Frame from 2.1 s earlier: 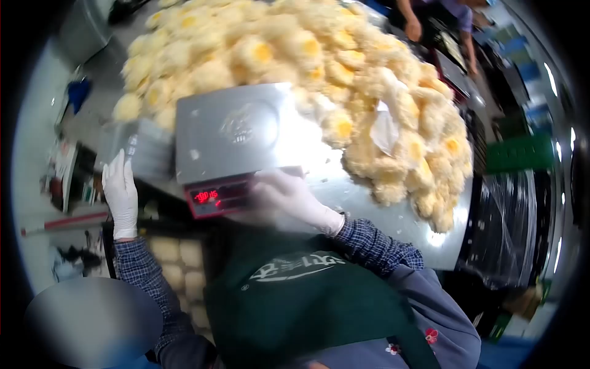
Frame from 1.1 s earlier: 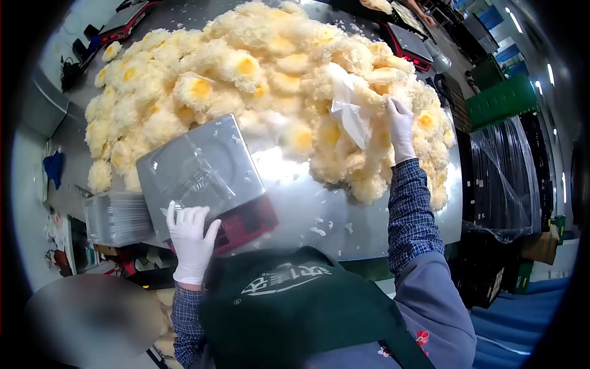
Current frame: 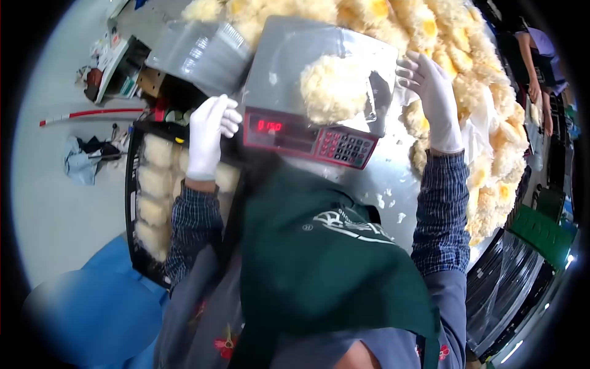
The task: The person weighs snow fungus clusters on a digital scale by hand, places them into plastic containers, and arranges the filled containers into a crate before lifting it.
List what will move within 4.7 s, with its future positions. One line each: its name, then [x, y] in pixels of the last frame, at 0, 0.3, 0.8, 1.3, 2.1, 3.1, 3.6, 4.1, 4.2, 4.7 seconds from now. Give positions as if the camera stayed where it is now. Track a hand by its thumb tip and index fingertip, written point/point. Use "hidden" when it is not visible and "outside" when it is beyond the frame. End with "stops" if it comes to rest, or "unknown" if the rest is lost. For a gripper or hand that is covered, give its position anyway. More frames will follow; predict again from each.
clear plastic clamshell container: [339, 85] [333, 83] [322, 100] [130, 204] [149, 258] stops
snow fungus cluster: [334, 89] [334, 89] [316, 100] [128, 208] [149, 258] stops
clear plastic clamshell container: hidden hidden hidden hidden hidden [358, 81] [342, 87] [342, 85] [342, 85] [337, 98]
snow fungus cluster: hidden hidden hidden hidden hidden [514, 165] [434, 99] [341, 94] [341, 94] [335, 96]
left hand: [223, 98]/[234, 106] [281, 104]/[319, 135] [286, 121]/[291, 130] [136, 226]/[135, 222] [147, 193]/[145, 189] [333, 122]/[335, 112] [308, 115]/[295, 121] [242, 102]/[252, 111] [281, 108]/[293, 127] [310, 118]/[315, 129]
right hand: [424, 55]/[406, 55] [383, 48]/[368, 39] [352, 129]/[351, 126] [236, 179]/[223, 164] [291, 157]/[284, 150] [514, 165]/[516, 164] [435, 127]/[451, 108] [422, 67]/[415, 54] [402, 59]/[390, 55] [372, 116]/[369, 116]

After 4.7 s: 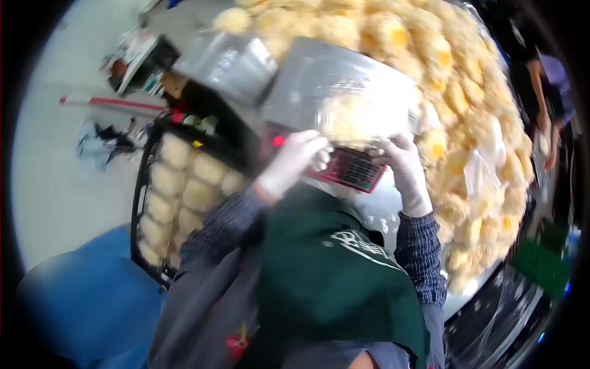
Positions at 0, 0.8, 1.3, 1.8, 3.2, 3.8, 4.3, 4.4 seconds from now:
clear plastic clamshell container: [352, 122] [204, 171] hidden hidden [199, 168] stops
snow fungus cluster: [350, 120] [205, 170] hidden hidden [199, 168] stops
clear plastic clamshell container: hidden hidden hidden [224, 55] [352, 108] [346, 116] [190, 164] [177, 190]
snow fungus cluster: hidden hidden hidden [494, 207] [349, 119] [344, 112] [191, 166] [175, 191]
left hand: [325, 139]/[329, 150] [195, 184]/[198, 182] [210, 91]/[205, 79] [228, 71]/[224, 68] [273, 103]/[286, 117] [322, 142]/[321, 150] [181, 197]/[177, 183] [169, 206]/[169, 194]
right hand: [383, 142]/[380, 141] [307, 171]/[301, 161] [391, 166]/[390, 155] [481, 204]/[492, 202] [422, 93]/[403, 87] [380, 140]/[375, 137] [267, 194]/[258, 176] [281, 184]/[273, 167]

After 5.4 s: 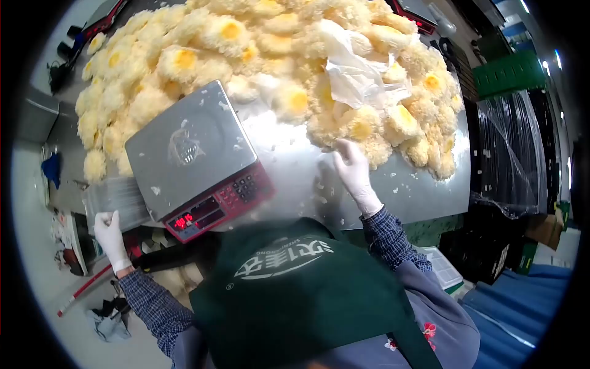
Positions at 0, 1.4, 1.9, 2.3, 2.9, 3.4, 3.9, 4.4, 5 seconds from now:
clear plastic clamshell container: [103, 201] [187, 164] [187, 167] [192, 179] [143, 279] [196, 331] stops
snow fungus cluster: [360, 127] [248, 147] [187, 180] [188, 180] [144, 280] [196, 331] stops
clear plastic clamshell container: hidden hidden hidden hidden hidden hidden [107, 199] [125, 194] [192, 161]
snow fungus cluster: [374, 152] [374, 152] [374, 152] [374, 152] [374, 152] [374, 152] [374, 152] [376, 148] [181, 172]
left hand: [112, 212]/[111, 220] [176, 204]/[177, 204] [141, 218]/[161, 220] [176, 216]/[191, 221] [151, 301]/[144, 293] [195, 335]/[191, 351] [116, 211]/[113, 209] [160, 206]/[157, 210] [205, 210]/[196, 206]
right hand: [336, 153]/[339, 142] [264, 155]/[261, 139] [209, 108]/[203, 118] [221, 181]/[223, 178] [194, 273]/[174, 262] [210, 222]/[202, 214] [322, 178]/[318, 167] [368, 157]/[378, 139] [199, 195]/[186, 180]

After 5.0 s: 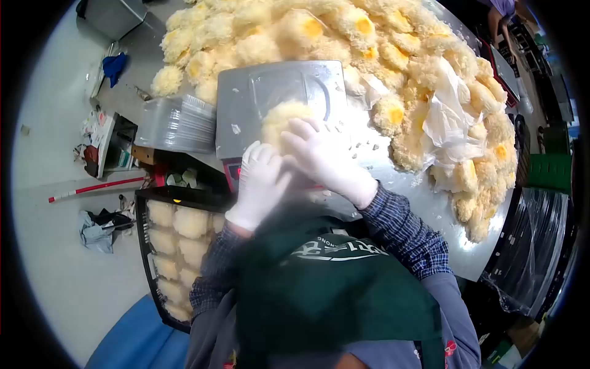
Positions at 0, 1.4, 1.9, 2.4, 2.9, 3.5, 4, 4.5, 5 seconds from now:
clear plastic clamshell container: [293, 120] [221, 158] [188, 315] [192, 305] stops
snow fungus cluster: [286, 125] [220, 158] [188, 314] [192, 305] stops
clear plastic clamshell container: hidden hidden hidden hidden [174, 122] [297, 106] [286, 126] [283, 122] [279, 139]
snow fungus cluster: [464, 177] [464, 177] [464, 177] [464, 177] [464, 177] [474, 171] [379, 118] [283, 135] [280, 136]
left hand: [288, 170]/[283, 162] [210, 193]/[207, 167] [189, 321]/[188, 316] [185, 302]/[175, 309] [181, 130]/[179, 131] [282, 151]/[278, 151] [268, 155]/[262, 160] [242, 148]/[259, 168] [260, 164]/[268, 172]
right hand: [295, 153]/[290, 133] [261, 203]/[254, 190] [269, 193]/[261, 181] [286, 191]/[278, 182] [372, 183]/[371, 171] [475, 177]/[485, 172] [400, 126]/[393, 119] [332, 77]/[323, 85] [320, 150]/[319, 148]

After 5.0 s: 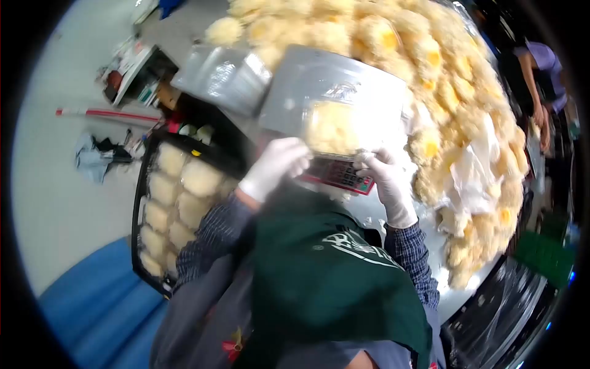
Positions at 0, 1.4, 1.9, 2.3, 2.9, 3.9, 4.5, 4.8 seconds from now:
clear plastic clamshell container: hidden hidden [226, 68] [318, 70] [364, 128] [374, 127] [365, 137] [240, 144]
snow fungus cluster: hidden hidden [467, 228] [470, 229] [456, 240] [360, 135] [359, 133] [244, 139]
left hand: [307, 148]/[311, 158] [155, 250]/[146, 250] [233, 87]/[230, 88] [303, 98]/[297, 98] [329, 144]/[323, 160] [323, 134]/[323, 160] [320, 155]/[323, 160] [219, 152]/[216, 127]
right hand: [368, 156]/[365, 153] [325, 184]/[320, 173] [391, 200]/[391, 187] [453, 225]/[467, 223] [452, 246]/[461, 246] [437, 110]/[418, 96] [379, 168]/[385, 164] [314, 180]/[311, 156]

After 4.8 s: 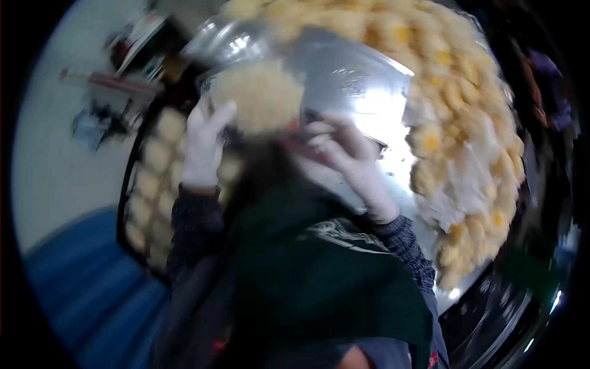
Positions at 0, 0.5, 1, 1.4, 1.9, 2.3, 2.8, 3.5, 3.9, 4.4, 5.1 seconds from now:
clear plastic clamshell container: [254, 97] [224, 176] [223, 165] stops
snow fungus cluster: [256, 96] [224, 176] [223, 165] stops
clear plastic clamshell container: hidden hidden hidden [242, 42] [360, 84] [347, 104] [358, 102] [361, 118] [361, 123] [321, 134] [207, 207]
snow fungus cluster: [424, 180] [424, 180] [424, 180] [424, 180] [432, 173] [436, 161] [356, 109] [357, 117] [360, 120] [322, 131] [208, 207]
left hand: [229, 104]/[229, 82] [204, 181]/[213, 176] [208, 145]/[203, 146] [243, 53]/[238, 56] [341, 122]/[341, 120] [311, 118]/[299, 126] [327, 128]/[324, 140] [319, 117]/[320, 140] [324, 131]/[327, 139] [303, 136]/[301, 104] [204, 214]/[204, 219]
right hand: [322, 142]/[321, 119] [350, 142]/[341, 134] [383, 152]/[376, 146] [405, 175]/[403, 166] [426, 178]/[434, 174] [433, 172]/[453, 154] [404, 110]/[402, 103] [387, 139]/[391, 116] [383, 151]/[381, 145] [356, 160]/[361, 156] [349, 145]/[341, 139]

